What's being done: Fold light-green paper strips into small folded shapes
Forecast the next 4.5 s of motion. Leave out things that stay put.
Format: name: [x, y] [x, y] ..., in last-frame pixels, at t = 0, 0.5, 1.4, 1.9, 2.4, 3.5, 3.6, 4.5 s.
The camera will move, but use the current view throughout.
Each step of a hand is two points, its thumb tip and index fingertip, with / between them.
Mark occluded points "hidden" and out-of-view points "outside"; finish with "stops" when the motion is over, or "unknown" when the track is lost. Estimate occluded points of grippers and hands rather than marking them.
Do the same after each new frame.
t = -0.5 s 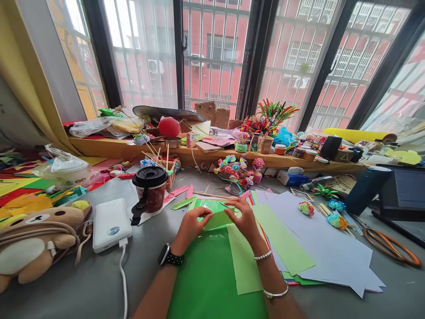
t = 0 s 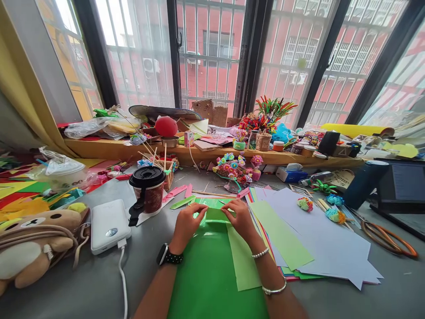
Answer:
left hand: [207, 209]/[210, 209] [213, 214]/[216, 214] [203, 206]/[206, 202] [209, 212]/[211, 212] [201, 206]/[204, 201] [206, 209]/[209, 202] [211, 213]/[214, 208] [209, 207]/[210, 205]
right hand: [223, 210]/[222, 211] [220, 213]/[218, 214] [224, 209]/[223, 210] [234, 201]/[232, 200] [225, 208]/[223, 209] [223, 210]/[221, 211] stops

